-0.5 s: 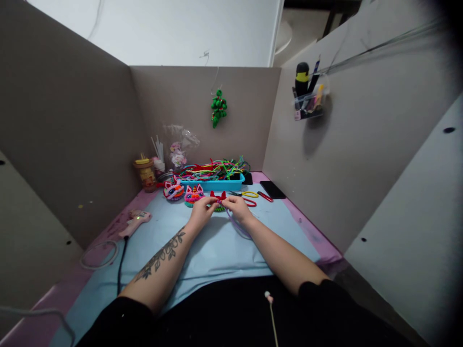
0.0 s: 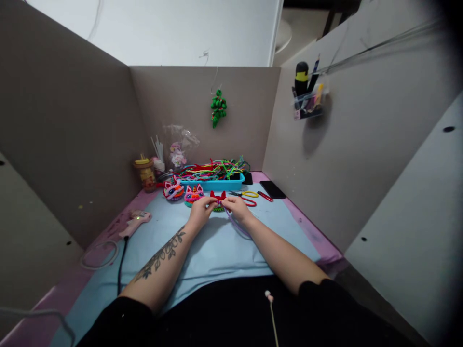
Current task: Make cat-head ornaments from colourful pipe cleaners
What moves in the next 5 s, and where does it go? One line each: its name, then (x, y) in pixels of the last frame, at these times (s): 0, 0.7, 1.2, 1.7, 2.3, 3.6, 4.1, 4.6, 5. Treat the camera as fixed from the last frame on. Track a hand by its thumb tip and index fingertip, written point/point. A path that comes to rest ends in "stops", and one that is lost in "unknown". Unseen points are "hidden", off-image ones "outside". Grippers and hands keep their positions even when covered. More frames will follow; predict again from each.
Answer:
purple pipe cleaner: (228, 213) (219, 202) (220, 202) (222, 202) (218, 203) (221, 202) (222, 202) (222, 195) (223, 201)
left hand: (216, 204)/(218, 201) (214, 202)/(215, 198) (215, 206)/(218, 204) (219, 207)/(220, 206) (218, 204)/(216, 203) (218, 211)/(218, 203) (222, 209)/(219, 211) (220, 206)/(219, 205) (224, 212)/(224, 206)
right hand: (222, 202)/(224, 207) (217, 209)/(218, 205) (222, 205)/(218, 205) (224, 200)/(223, 204) (221, 205)/(218, 202) (226, 202)/(225, 205) (229, 196)/(225, 196) (223, 198)/(221, 199) (223, 198)/(221, 200)

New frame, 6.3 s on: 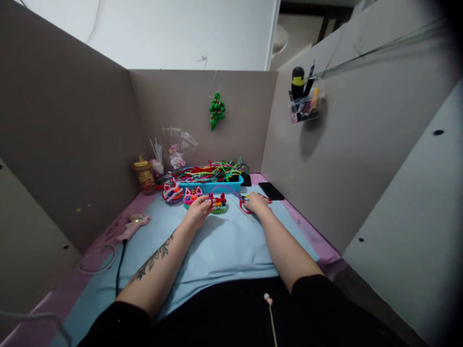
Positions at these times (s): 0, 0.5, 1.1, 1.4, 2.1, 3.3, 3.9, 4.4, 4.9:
purple pipe cleaner: (211, 197) (204, 187) (215, 196) (215, 196) (212, 199) (233, 195) (222, 204) (223, 205) (220, 201)
red and yellow scissors: (245, 200) (225, 208) (226, 208) (226, 209) hidden (252, 206) stops
left hand: (213, 200)/(208, 198) (205, 195)/(199, 195) (213, 202)/(209, 199) (214, 202)/(211, 200) (213, 200)/(208, 199) (217, 205)/(214, 201) (220, 210)/(218, 206) (218, 209)/(219, 207) (217, 206)/(217, 206)
right hand: (245, 204)/(250, 197) (219, 209)/(227, 209) (217, 207)/(223, 212) (218, 206)/(221, 213) unknown

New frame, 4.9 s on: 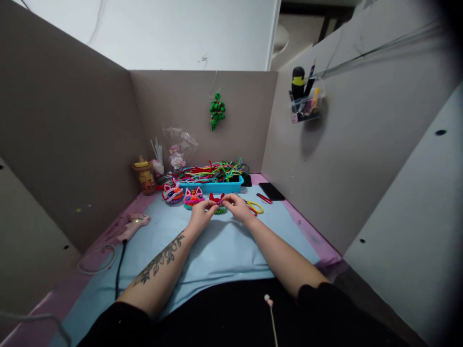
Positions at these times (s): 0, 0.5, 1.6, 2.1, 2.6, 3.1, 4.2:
pink hot glue gun: (134, 226) (134, 226) (134, 226) (135, 214) (136, 204) (199, 206) (205, 211)
left hand: (218, 206)/(217, 206) (223, 211)/(222, 211) (144, 202)/(137, 202) unknown
right hand: (224, 201)/(223, 201) (224, 203)/(225, 206) (225, 204)/(225, 207) (223, 206)/(223, 209) (225, 204)/(225, 207) (230, 197)/(231, 200) (229, 197)/(232, 199)

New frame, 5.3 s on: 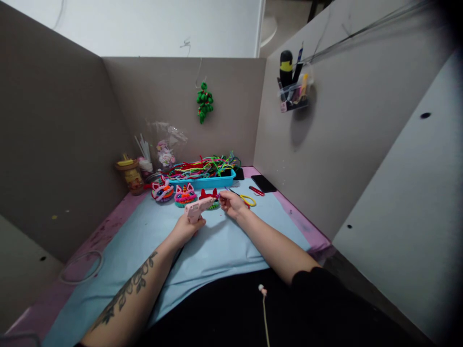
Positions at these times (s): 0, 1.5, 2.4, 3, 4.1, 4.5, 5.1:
purple pipe cleaner: (219, 198) (219, 197) (219, 198) (220, 197) (222, 190) (228, 193) (229, 192)
pink hot glue gun: (197, 209) (197, 209) (196, 208) (196, 207) (199, 210) (155, 209) (121, 226)
left hand: (206, 221)/(203, 222) (206, 222)/(208, 208) (204, 221)/(200, 225) (205, 220)/(203, 219) (204, 223)/(206, 212) (157, 218)/(155, 215) (167, 211)/(162, 200)
right hand: (220, 194)/(222, 195) (220, 192)/(222, 195) (220, 194)/(222, 196) (221, 194)/(225, 196) (225, 188)/(228, 190) (232, 185)/(235, 187) (234, 184)/(236, 186)

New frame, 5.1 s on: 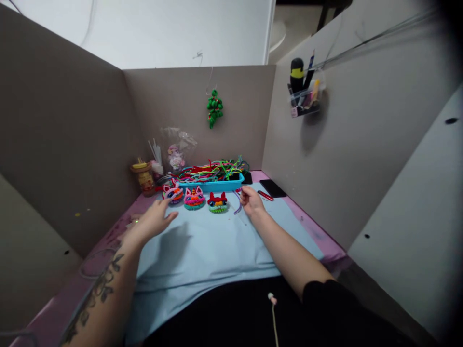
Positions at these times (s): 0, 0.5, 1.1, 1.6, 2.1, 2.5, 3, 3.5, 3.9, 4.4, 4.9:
purple pipe cleaner: (238, 196) (229, 198) (228, 197) (227, 198) (225, 199) (233, 192) (232, 193) (230, 195) stops
left hand: (178, 212)/(173, 201) (211, 202)/(207, 201) (211, 199)/(205, 196) (207, 197)/(207, 197) (214, 197)/(211, 196) (219, 199)/(214, 195) (222, 202)/(216, 196) stops
right hand: (243, 188)/(245, 190) (231, 195)/(235, 194) (232, 194)/(235, 193) (229, 196)/(231, 194) (227, 197)/(231, 197) (236, 189)/(235, 191) (233, 191)/(233, 194) (231, 193)/(232, 196) stops

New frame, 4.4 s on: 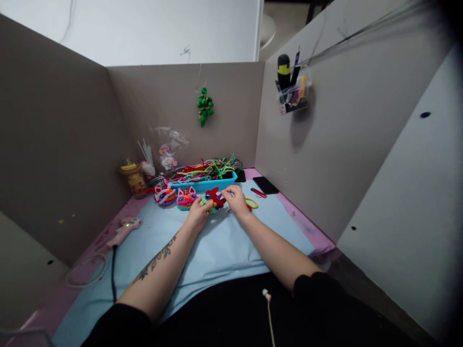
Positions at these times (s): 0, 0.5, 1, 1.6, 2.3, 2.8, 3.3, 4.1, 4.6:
left hand: (214, 202)/(209, 196) (215, 202)/(208, 197) (216, 203)/(208, 196) (215, 203)/(209, 197) (215, 202)/(207, 197) (215, 202)/(208, 197) (215, 202)/(209, 197) (214, 201)/(208, 197) (206, 197)/(202, 195)
right hand: (224, 191)/(224, 193) (222, 194)/(222, 194) (222, 193)/(224, 196) (222, 195)/(223, 197) (224, 192)/(225, 195) (224, 193)/(224, 196) (223, 194)/(224, 197) (226, 188)/(226, 191) (216, 203)/(216, 196)

